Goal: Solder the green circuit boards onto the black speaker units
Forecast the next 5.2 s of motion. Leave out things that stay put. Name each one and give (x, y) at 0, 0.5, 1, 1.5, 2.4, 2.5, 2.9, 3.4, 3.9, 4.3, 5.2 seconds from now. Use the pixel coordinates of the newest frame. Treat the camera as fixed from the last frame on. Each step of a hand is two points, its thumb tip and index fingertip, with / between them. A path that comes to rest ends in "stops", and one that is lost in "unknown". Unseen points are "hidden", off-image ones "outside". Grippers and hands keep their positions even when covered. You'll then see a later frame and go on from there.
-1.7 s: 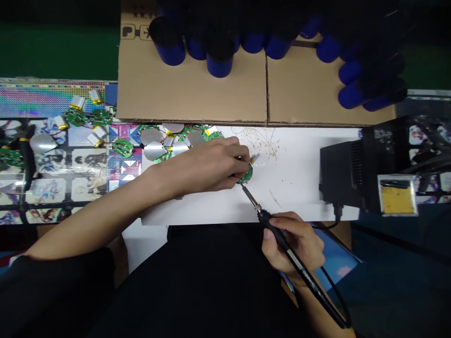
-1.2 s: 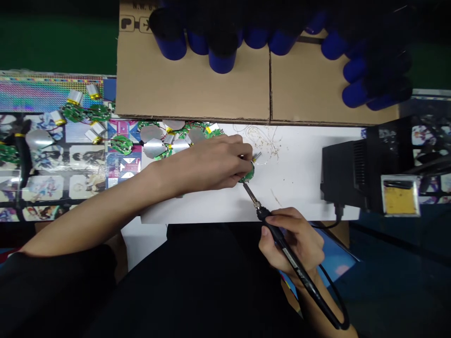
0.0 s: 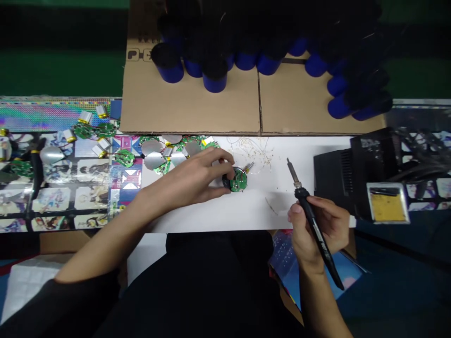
black soldering iron: (309, 210) (289, 198) (289, 202) (250, 171) (294, 170) (304, 175) (292, 195) (270, 202) (279, 188) stops
black and blue speaker unit: (235, 178) (173, 133) (67, 67) (13, 54) stops
green circuit board with battery: (239, 180) (166, 127) (57, 48) outside stops
black and blue speaker unit: (215, 73) (215, 73) (215, 73) (215, 73) (219, 189) (227, 185) (230, 182) (240, 184) stops
green circuit board with battery: hidden (200, 170) (200, 170) (200, 170) (250, 175) (260, 173) (254, 182) (241, 192) (242, 189) stops
left hand: (229, 190)/(232, 181) (181, 150)/(162, 133) (97, 68)/(64, 69) (192, 97)/(196, 70) (218, 201)/(215, 185) (226, 198)/(227, 183) (228, 193)/(237, 171) (237, 184)/(240, 183) (238, 185)/(236, 187) stops
right hand: (292, 205)/(310, 200) (277, 196)/(286, 187) (278, 196)/(282, 189) (224, 183)/(230, 175) (261, 171)/(277, 167) (268, 173)/(287, 171) (257, 197)/(271, 193) (244, 203)/(246, 201) (248, 195)/(258, 188) (243, 187)/(259, 182) (244, 186)/(262, 183)

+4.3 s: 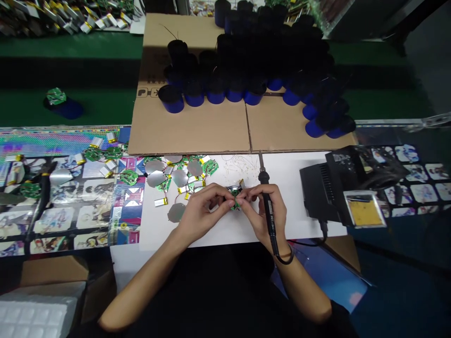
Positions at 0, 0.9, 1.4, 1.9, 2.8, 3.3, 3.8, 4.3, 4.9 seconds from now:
black soldering iron: (267, 195) (268, 198) (265, 202) (300, 208) (282, 217) (280, 215) (286, 215) (264, 204) (272, 210)
right hand: (238, 199)/(251, 194) (238, 198)/(254, 195) (240, 210)/(251, 204) (291, 207)/(293, 199) (267, 217)/(268, 211) (269, 215)/(272, 210) (269, 212)/(273, 199) (241, 208)/(244, 197) (257, 209)/(253, 198)

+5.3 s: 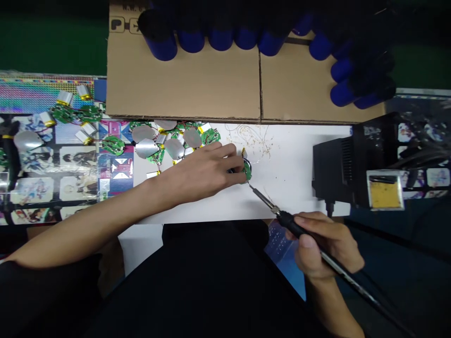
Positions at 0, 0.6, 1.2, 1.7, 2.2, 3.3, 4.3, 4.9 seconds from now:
black soldering iron: (302, 235) (286, 229) (296, 233) (311, 194) (283, 191) (215, 183) (318, 179) (300, 168)
black and blue speaker unit: (242, 169) (241, 170) (240, 170) (242, 167) (129, 49) hidden hidden hidden
green circuit board with battery: (247, 171) (245, 172) (244, 171) (245, 169) (115, 39) hidden hidden hidden
black and blue speaker unit: (159, 36) (159, 36) (159, 36) (159, 36) (159, 36) (156, 25) (235, 182) (235, 182)
green circuit board with battery: hidden hidden hidden hidden hidden hidden (245, 165) (254, 154)
left hand: (235, 173)/(237, 178) (235, 173)/(237, 177) (234, 173)/(238, 177) (236, 184)/(235, 177) (141, 92)/(116, 80) (177, 49)/(150, 27) (231, 160)/(236, 137) (253, 161)/(243, 156)
right hand: (296, 228)/(298, 217) (275, 222)/(275, 215) (292, 228)/(292, 219) (303, 190)/(310, 181) (269, 184)/(274, 176) (199, 190)/(201, 179) (265, 197)/(294, 183) (249, 187)/(278, 165)

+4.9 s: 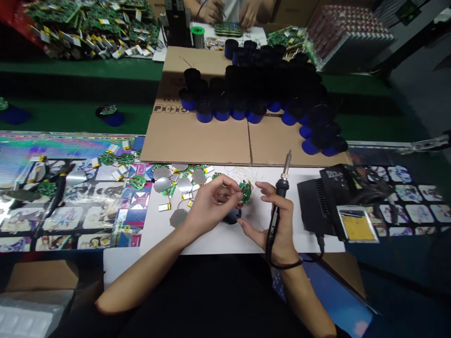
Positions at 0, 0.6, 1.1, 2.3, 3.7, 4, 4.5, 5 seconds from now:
black soldering iron: (278, 203) (286, 205) (261, 215) (264, 210) (266, 212) (264, 210) (266, 209) (258, 217)
black and blue speaker unit: (231, 213) (232, 212) (233, 207) (238, 206) stops
green circuit board with battery: (245, 192) (257, 206) (240, 214) (240, 210) stops
left hand: (244, 196)/(236, 192) (225, 216)/(238, 196) (234, 218)/(234, 193) (238, 213)/(235, 206) (234, 206)/(233, 207) (235, 208)/(235, 210) (235, 209)/(238, 208) (234, 212)/(235, 214)
right hand: (243, 218)/(261, 200) (251, 219)/(274, 205) (241, 224)/(248, 213) (241, 214)/(249, 207) (244, 213)/(249, 210) (242, 211)/(248, 209) (243, 208)/(253, 207) (240, 221)/(242, 213)

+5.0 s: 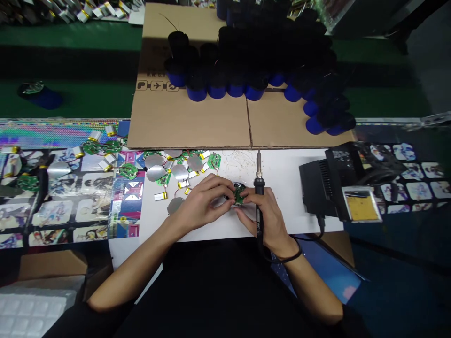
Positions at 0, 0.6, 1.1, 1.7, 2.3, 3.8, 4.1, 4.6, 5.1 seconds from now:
black soldering iron: (259, 202) (297, 206) (285, 214) (283, 214) (299, 206) (266, 199) (299, 212) (279, 246) (273, 243)
right hand: (240, 207)/(243, 199) (288, 205)/(288, 193) (271, 212)/(273, 207) (269, 211)/(271, 208) (293, 206)/(296, 194) (247, 204)/(248, 197) (294, 217)/(300, 198) (270, 239)/(273, 232) (264, 238)/(265, 234)

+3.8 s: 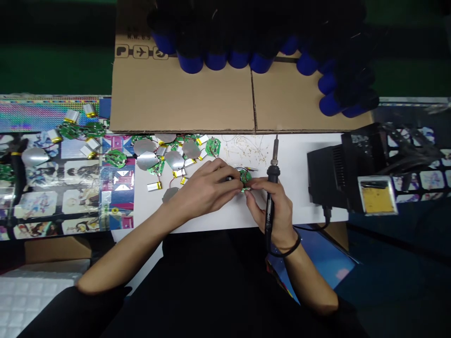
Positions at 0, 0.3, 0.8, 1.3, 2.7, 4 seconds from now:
black soldering iron: (271, 191) (312, 207) (284, 241) (278, 238) (308, 186) (247, 170)
black and blue speaker unit: (240, 177) (242, 178) (243, 179) (242, 180) (233, 174) outside
green circuit board with battery: (245, 178) (247, 179) (247, 181) (247, 182) (240, 174) outside
black and blue speaker unit: (190, 54) (190, 54) (190, 54) (190, 54) (190, 54) (194, 76)
green circuit board with battery: (213, 146) (213, 146) (213, 146) (213, 146) (213, 146) (219, 169)
left hand: (240, 188)/(240, 190) (242, 188)/(241, 189) (241, 188)/(239, 189) (241, 187)/(238, 189) (230, 191)/(220, 184) (203, 90)/(189, 79)
right hand: (249, 195)/(252, 188) (306, 213)/(314, 190) (274, 233)/(278, 226) (267, 231)/(269, 228) (294, 182)/(294, 167) (234, 173)/(230, 170)

